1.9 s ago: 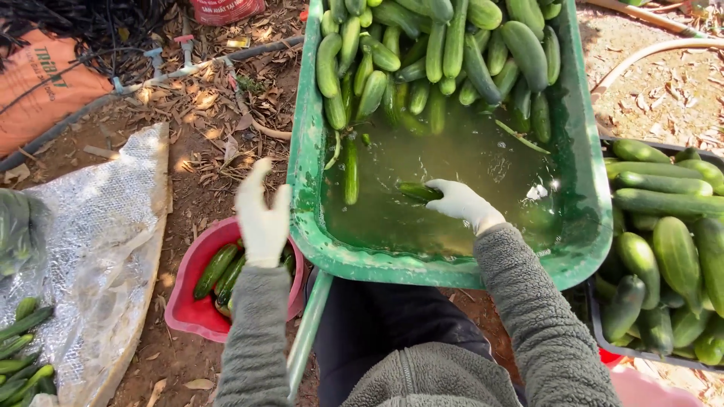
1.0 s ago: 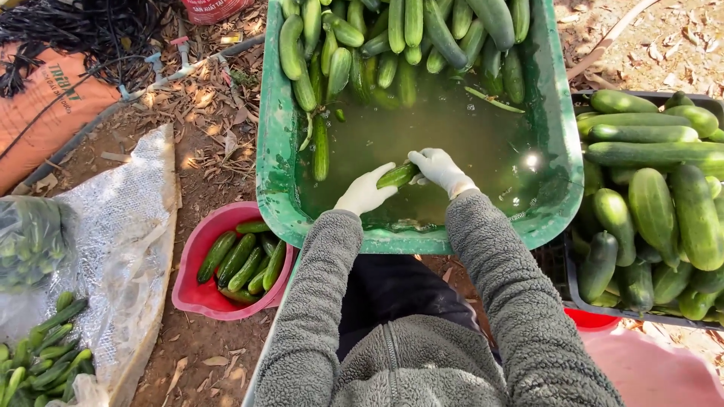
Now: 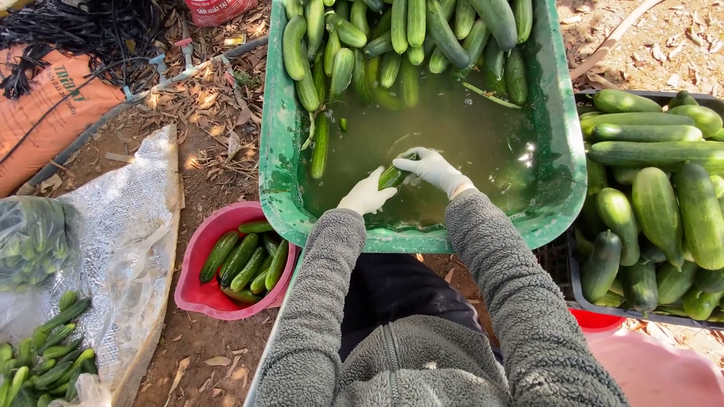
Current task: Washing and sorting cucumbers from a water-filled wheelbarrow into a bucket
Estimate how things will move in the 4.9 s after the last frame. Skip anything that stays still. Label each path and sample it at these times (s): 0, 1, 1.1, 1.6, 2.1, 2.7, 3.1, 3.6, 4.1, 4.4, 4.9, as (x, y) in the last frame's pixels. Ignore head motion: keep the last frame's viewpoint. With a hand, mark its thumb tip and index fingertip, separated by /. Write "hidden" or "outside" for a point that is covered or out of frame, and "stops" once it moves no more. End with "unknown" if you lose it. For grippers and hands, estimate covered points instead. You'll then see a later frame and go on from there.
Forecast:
right hand: (395, 160)/(403, 158) (407, 153)/(412, 168) (404, 155)/(409, 164) (404, 156)/(412, 164) (390, 178)/(398, 164) (391, 173)/(400, 157) (391, 170)/(406, 164) (389, 167)/(401, 159) (398, 163)/(416, 172) (392, 176)/(403, 167) (398, 168)/(416, 171)

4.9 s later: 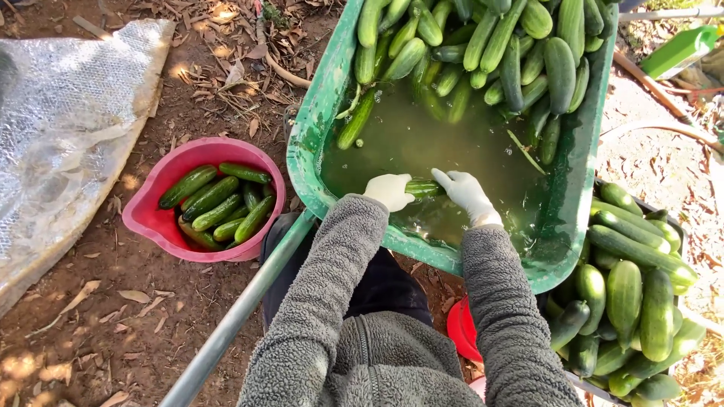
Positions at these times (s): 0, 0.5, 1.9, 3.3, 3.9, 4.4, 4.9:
short green cucumber: (422, 189) (421, 185) (426, 194) (308, 76) (231, 200) (241, 204) (228, 180)
left hand: (413, 195)/(410, 181) (411, 203)/(409, 181) (424, 202)/(421, 182) (306, 104)/(300, 65) (231, 212)/(222, 192) (239, 216)/(231, 198) (235, 183)/(225, 169)
right hand: (428, 173)/(438, 182) (426, 186)/(435, 181) (430, 175)/(431, 184) (439, 166)/(436, 165) (439, 166)/(440, 167) (378, 135)/(390, 129) (338, 132)/(364, 112)

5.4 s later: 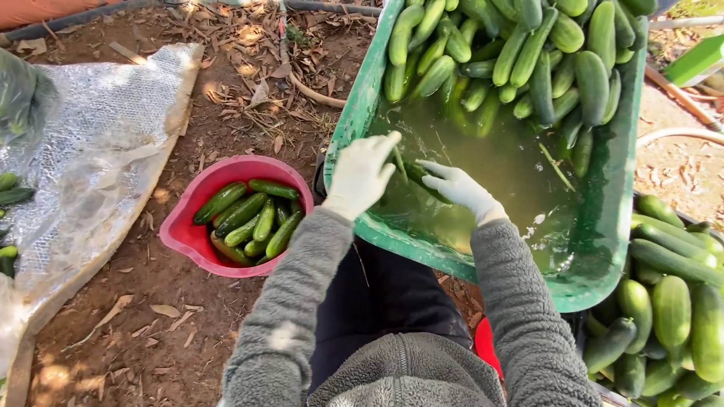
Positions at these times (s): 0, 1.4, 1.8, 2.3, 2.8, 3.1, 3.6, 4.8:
slender dark green cucumber: (425, 179) (436, 193) (430, 192) (433, 189) (443, 195) (444, 179) (233, 138) (239, 189)
left hand: (391, 167)/(400, 136) (408, 204)/(410, 190) (421, 207)/(410, 193) (421, 201)/(419, 185) (425, 199)/(427, 189) (415, 190)/(417, 181) (233, 167)/(220, 144) (241, 199)/(227, 174)
right hand: (424, 178)/(422, 162) (451, 171)/(452, 183) (443, 181)/(453, 184) (417, 196)/(450, 169) (450, 172)/(463, 177) (462, 165)/(466, 171) (459, 165)/(453, 169) (432, 147)/(442, 144)

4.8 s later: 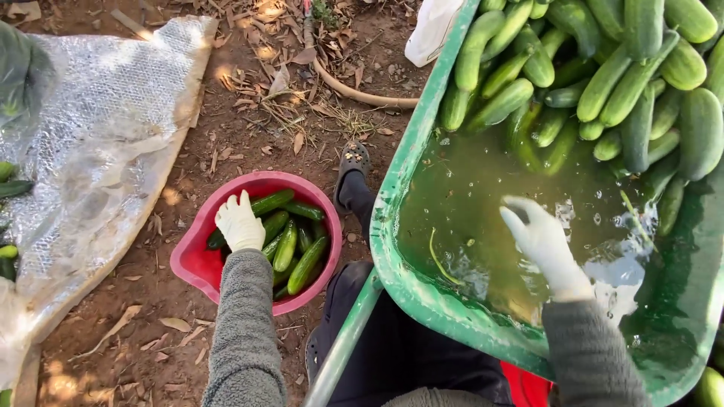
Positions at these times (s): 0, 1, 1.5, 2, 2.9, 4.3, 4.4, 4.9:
curved light green cucumber: (473, 50) (473, 50) (471, 145) (470, 225) (477, 225) (478, 233) (480, 232) (488, 233)
tapered green cucumber: (455, 106) (455, 199) hidden hidden outside stops
left hand: (258, 221)/(243, 193) (440, 195)/(450, 160) (424, 195)/(430, 166) (460, 255)/(468, 220) (475, 258)/(486, 222) (474, 265)/(475, 236) (481, 261)/(476, 237) (502, 262)/(499, 230)
right hand: (496, 207)/(505, 198) (449, 204)/(463, 184) (426, 220)/(437, 189) (521, 233)/(498, 230) (512, 212)/(503, 222) (519, 239)/(519, 230) (512, 253)/(523, 232) (532, 219)/(533, 229)

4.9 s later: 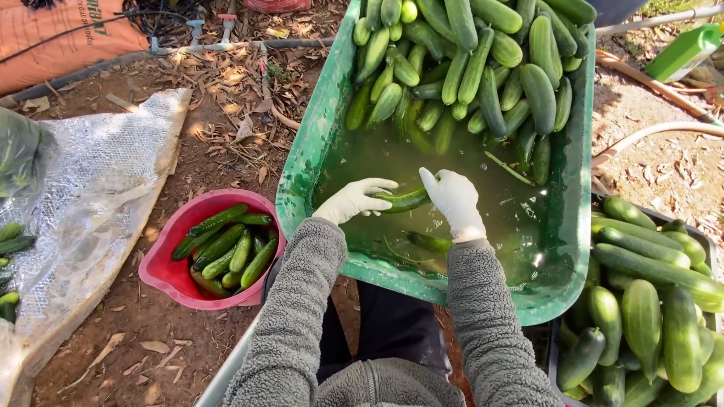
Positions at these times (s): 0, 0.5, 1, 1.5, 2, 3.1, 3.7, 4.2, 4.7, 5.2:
curved light green cucumber: (404, 201) (393, 182) (395, 184) (390, 188) (394, 184) (393, 182) (395, 192) (395, 211) (398, 205) (395, 202)
left hand: (393, 206)/(393, 186) (374, 170)/(381, 187) (384, 175)/(390, 180) (385, 182)/(393, 177) (387, 207)/(390, 174) (377, 203)/(387, 169) (372, 193)/(384, 181) (392, 236)/(380, 208) (389, 210)/(384, 201) (377, 214)/(391, 191)
right hand: (416, 173)/(430, 187) (400, 181)/(413, 166) (399, 178)/(415, 178) (390, 189)/(404, 172) (414, 163)/(412, 167) (406, 172)/(412, 170) (411, 179)/(417, 188) (412, 195)/(408, 191) (408, 191)/(410, 192) (401, 185)/(408, 195)

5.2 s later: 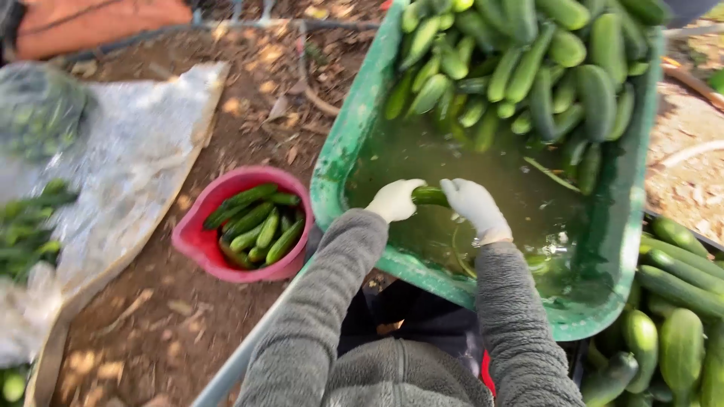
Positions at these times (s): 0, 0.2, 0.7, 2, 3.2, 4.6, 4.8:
curved light green cucumber: (430, 197) (427, 201) (402, 153) (273, 216) (282, 213) stops
tapered green cucumber: (534, 265) (534, 265) (534, 265) (515, 275) (458, 191) (449, 193) (447, 194)
left hand: (410, 208)/(426, 185) (405, 212)/(410, 197) (379, 163)/(386, 134) (284, 218)/(271, 199) (412, 187)/(427, 178) (436, 201)/(432, 192) (429, 184)/(430, 188)
right hand: (439, 180)/(444, 191) (433, 187)/(441, 187) (444, 185)/(452, 182) (488, 244)/(527, 241) (482, 178)/(480, 185) (467, 178)/(464, 198) (463, 177)/(460, 186)

